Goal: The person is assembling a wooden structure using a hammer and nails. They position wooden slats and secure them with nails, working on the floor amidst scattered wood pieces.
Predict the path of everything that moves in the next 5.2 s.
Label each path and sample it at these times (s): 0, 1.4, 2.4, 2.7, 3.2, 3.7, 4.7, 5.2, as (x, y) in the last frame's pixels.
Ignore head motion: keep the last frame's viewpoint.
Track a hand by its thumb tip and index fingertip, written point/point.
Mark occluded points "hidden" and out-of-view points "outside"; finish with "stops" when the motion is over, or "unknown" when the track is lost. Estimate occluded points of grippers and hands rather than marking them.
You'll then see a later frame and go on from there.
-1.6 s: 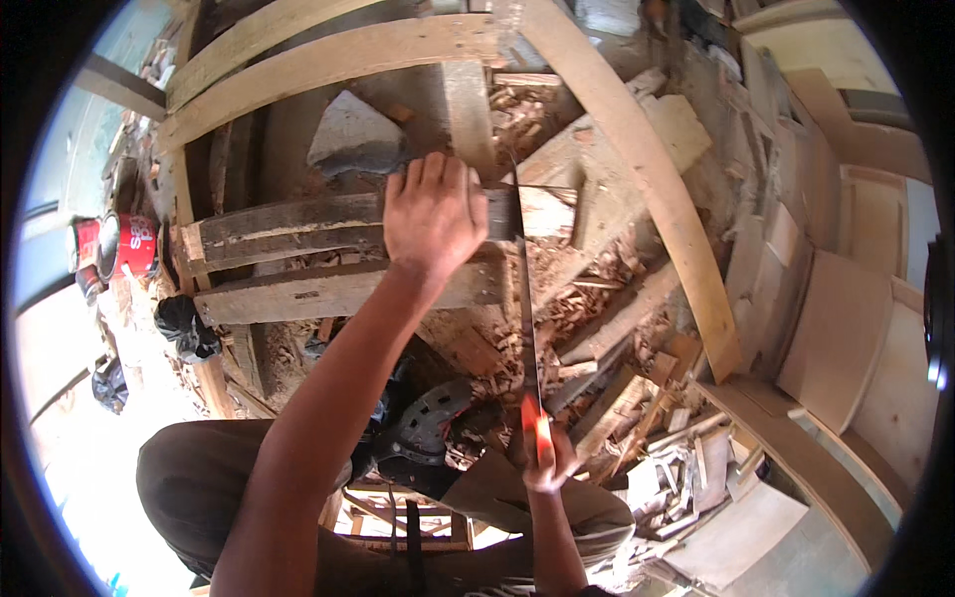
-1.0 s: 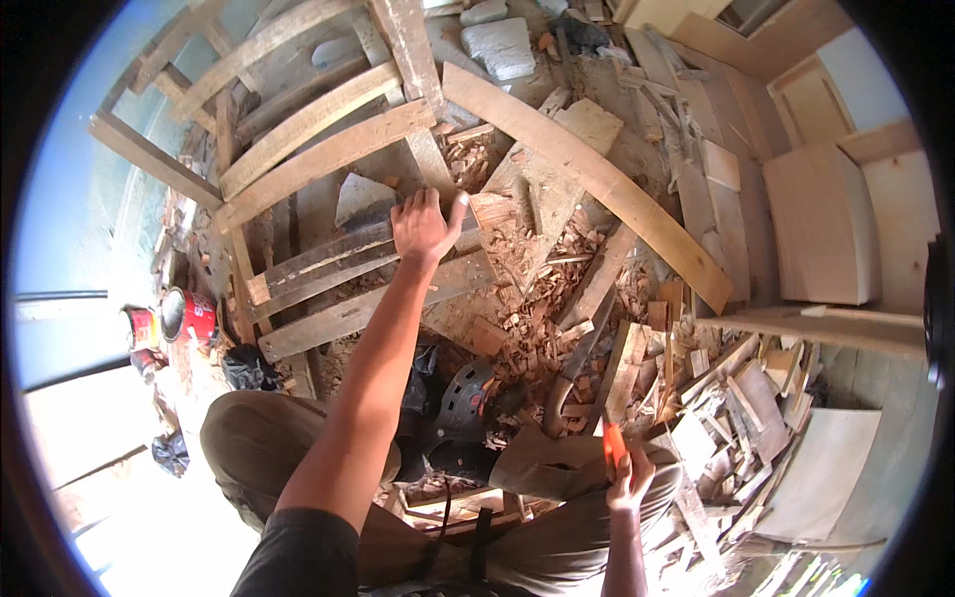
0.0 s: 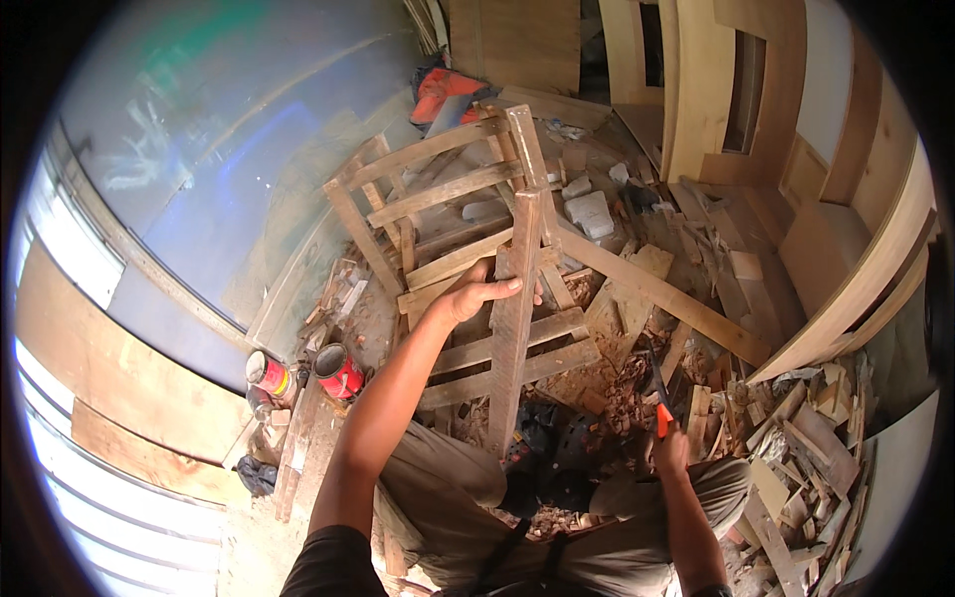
short weathered wooden beam: (513, 316) (568, 338) (586, 305) (587, 309) (592, 313) (595, 315) (612, 302) (634, 313)
machete with wooden handle: hidden hidden (618, 291) (593, 279) (598, 284) (600, 286) (637, 293) (669, 299)
left hand: (524, 284)/(536, 272) (597, 297)/(544, 264) (612, 317)/(592, 287) (614, 323)/(592, 289) (619, 325)/(597, 289) (620, 328)/(598, 290) (630, 332)/(606, 290) (645, 353)/(622, 305)
right hand: (654, 432)/(667, 425) (640, 432)/(648, 431) (601, 380)/(610, 372) (587, 362)/(593, 361) (587, 360)/(599, 357) (591, 364)/(602, 362) (609, 390)/(620, 390) (624, 400)/(632, 403)

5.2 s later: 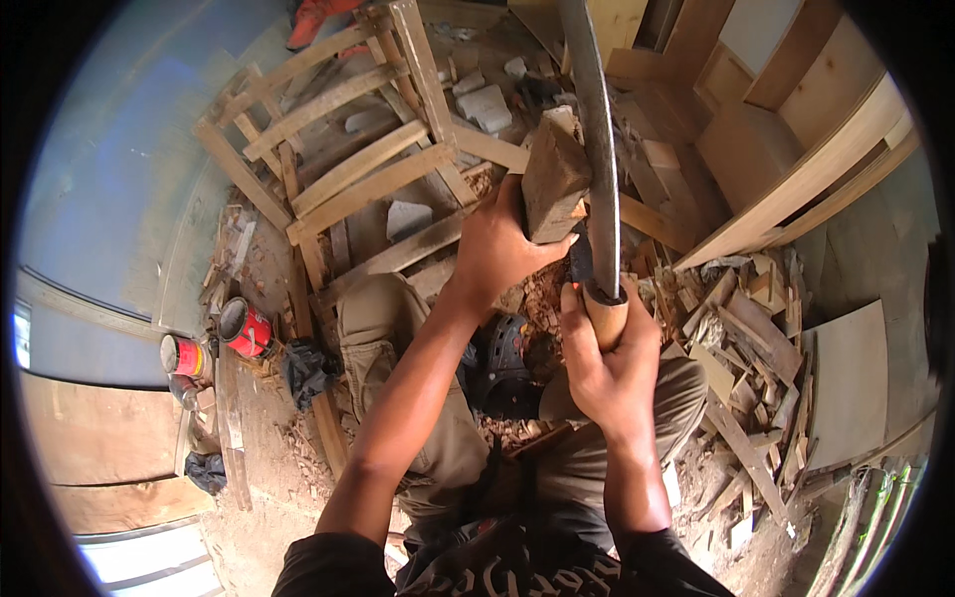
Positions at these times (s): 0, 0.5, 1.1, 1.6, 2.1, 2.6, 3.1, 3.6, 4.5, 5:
short weathered wooden beam: (551, 197) (543, 208) (523, 228) (522, 226) (522, 230) (535, 238) (530, 225) (529, 231) (540, 245) (531, 255)
machete with wooden handle: (603, 172) (581, 198) (554, 192) (574, 160) (545, 201) (553, 197) (562, 189) (550, 201) (574, 229) (552, 244)
left hand: (569, 241)/(535, 190) (560, 247)/(524, 194) (545, 255)/(516, 208) (542, 259)/(514, 211) (543, 266)/(521, 215) (550, 270)/(526, 215) (546, 256)/(522, 209) (546, 263)/(521, 213) (550, 274)/(531, 227) (547, 282)/(530, 230)
right hand: (560, 297)/(569, 299) (555, 314)/(560, 311) (532, 310)/(537, 322) (546, 306)/(554, 298) (538, 314)/(539, 323) (543, 319)/(551, 318) (542, 305)/(551, 314) (542, 320)/(549, 323) (556, 337)/(564, 353) (545, 345)/(553, 348)

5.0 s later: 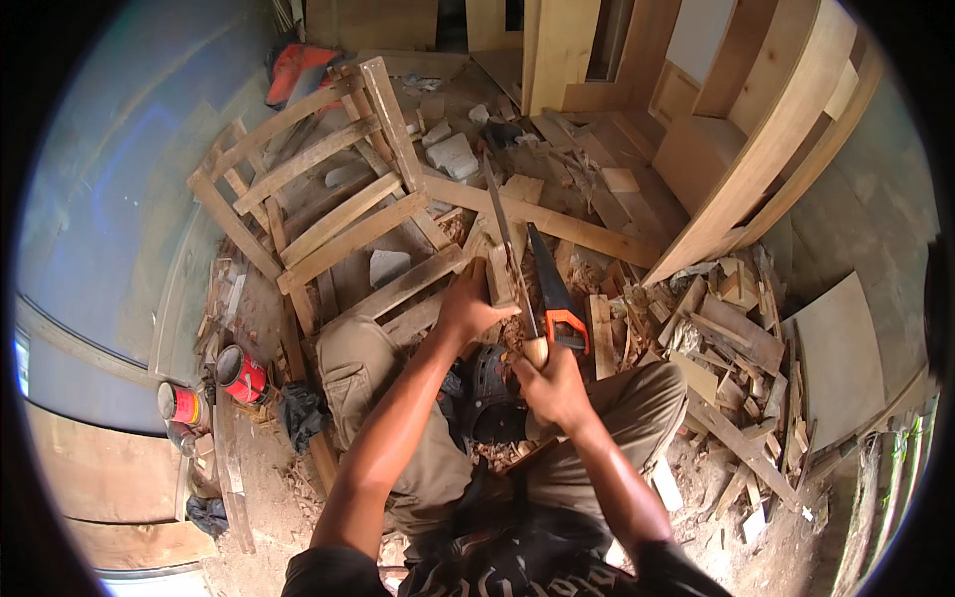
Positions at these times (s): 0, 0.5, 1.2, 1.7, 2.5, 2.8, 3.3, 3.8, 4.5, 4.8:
short weathered wooden beam: (500, 281) (497, 273) (493, 272) (481, 272) (471, 267) (474, 270) (460, 274) (464, 252) (472, 242) (475, 244)
machete with wooden handle: (513, 266) (533, 232) (615, 205) (614, 215) (492, 256) (505, 282) (575, 223) (517, 242) (485, 186) (478, 184)
left hand: (517, 304)/(497, 258) (514, 300)/(495, 260) (511, 300)/(493, 254) (503, 301)/(486, 254) (505, 297)/(491, 245) (505, 292)/(491, 247) (494, 299)/(475, 258) (488, 263)/(462, 224) (496, 264)/(471, 223) (497, 261)/(474, 222)
right hand: (517, 355)/(526, 358) (514, 354)/(523, 347) (527, 343)/(535, 349) (514, 355)/(522, 354) (498, 347)/(506, 354) (501, 345)/(507, 347) (527, 342)/(530, 349) (497, 351)/(501, 352) (479, 287)/(487, 295) (471, 279)/(482, 285)

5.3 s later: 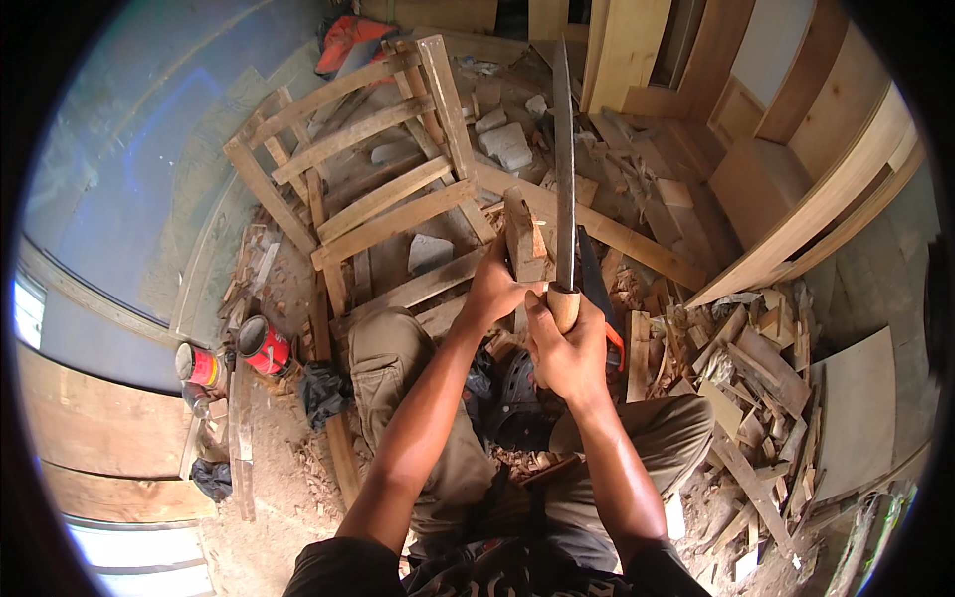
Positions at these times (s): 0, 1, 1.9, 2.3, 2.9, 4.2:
short weathered wooden beam: (525, 251) (492, 243) (483, 247) (485, 254) (481, 283) (519, 260)
machete with wooden handle: (567, 201) (515, 244) (514, 262) (511, 278) (573, 258) (561, 226)
left hand: (543, 279)/(524, 233) (535, 289)/(521, 251) (532, 286)/(517, 250) (536, 298)/(525, 268) (526, 317)/(512, 291) (543, 296)/(524, 256)
right hand: (527, 301)/(526, 306) (510, 340)/(516, 353) (520, 366)/(526, 374) (518, 383)/(526, 389) (533, 386)/(535, 386) (533, 337)/(539, 351)

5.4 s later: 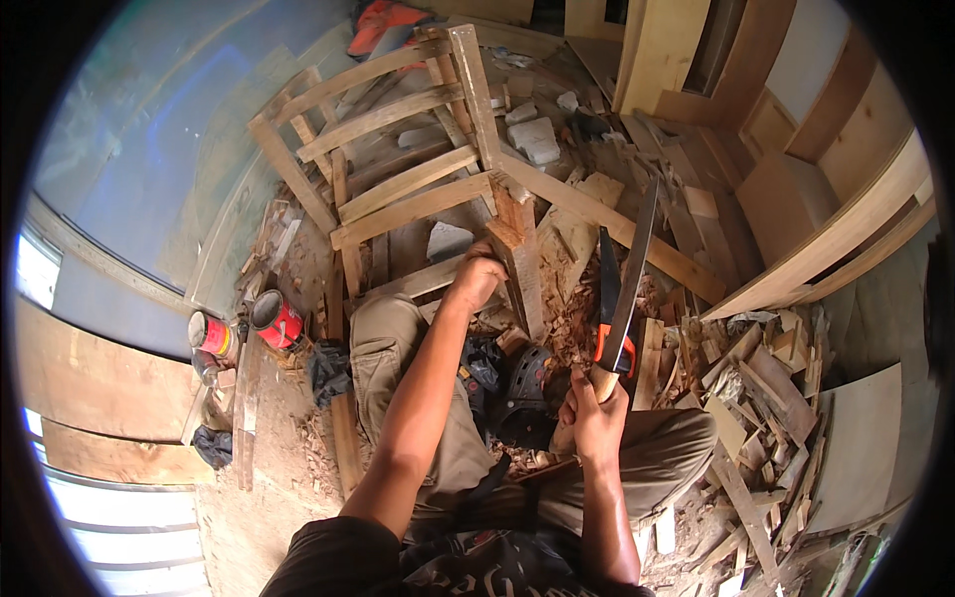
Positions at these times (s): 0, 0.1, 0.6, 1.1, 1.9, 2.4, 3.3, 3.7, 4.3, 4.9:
short weathered wooden beam: (519, 254) (518, 247) (505, 238) (525, 243) (528, 254) (528, 247) (531, 249) (532, 248) (546, 254) (549, 267)
machete with wooden handle: (628, 298) (625, 297) (618, 292) (579, 239) (535, 208) (537, 200) (542, 201) (541, 201) (564, 207) (568, 230)
left hand: (503, 269)/(507, 254) (506, 264)/(511, 241) (532, 240)/(491, 216) (557, 266)/(523, 220) (557, 278)/(522, 234) (559, 269)/(522, 228) (562, 273)/(524, 224) (559, 271)/(522, 225) (568, 287)/(534, 234) (571, 293)/(539, 247)
right hand: (578, 370)/(570, 375) (577, 369)/(570, 376) (569, 371)/(564, 381) (549, 338)/(562, 336) (521, 301)/(538, 307) (527, 293)/(542, 296) (528, 292)/(543, 297) (529, 293)/(546, 297) (542, 311)/(557, 325) (558, 343)/(571, 343)

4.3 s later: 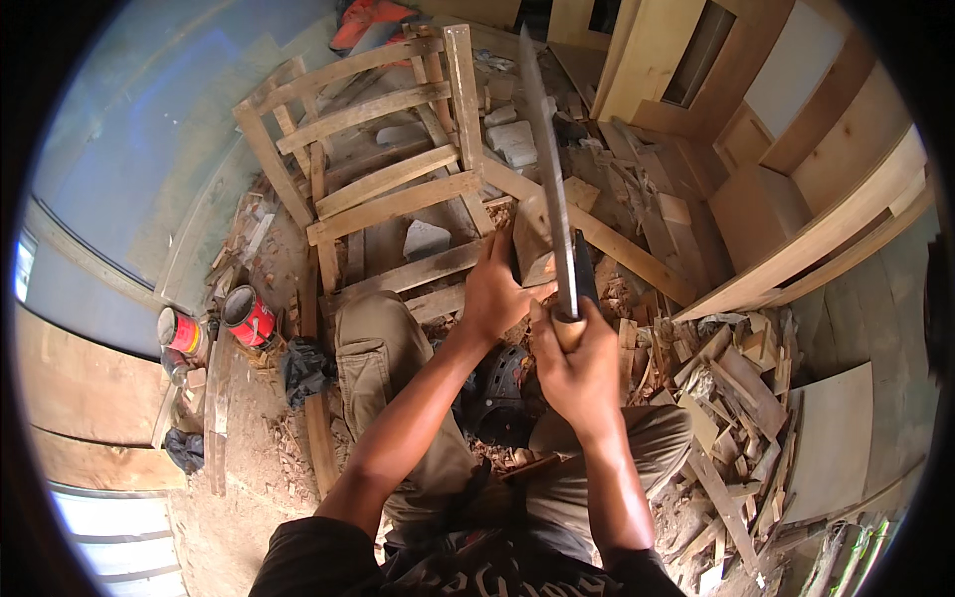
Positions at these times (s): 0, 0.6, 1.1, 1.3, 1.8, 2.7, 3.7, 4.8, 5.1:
short weathered wooden beam: (534, 254) (538, 265) (559, 273) (555, 275) (552, 281) (522, 287) (522, 287) (481, 309) (488, 310)
machete with wooden handle: (558, 209) (558, 231) (595, 235) (577, 249) (576, 250) (542, 273) (508, 297) (492, 263) (488, 289)
left hand: (550, 287)/(518, 235) (554, 292)/(524, 247) (573, 301)/(542, 251) (568, 300)/(538, 257) (559, 309)/(530, 259) (663, 177)/(672, 95) (519, 162)/(520, 117) (430, 315)/(420, 293) (440, 318)/(433, 298)
right hand: (537, 307)/(548, 321) (549, 339)/(559, 339) (568, 357)/(577, 350) (563, 353)/(569, 350) (565, 361)/(569, 365) (560, 372)/(569, 371) (549, 373)/(563, 376) (498, 393)/(514, 389) (506, 402)/(518, 397)

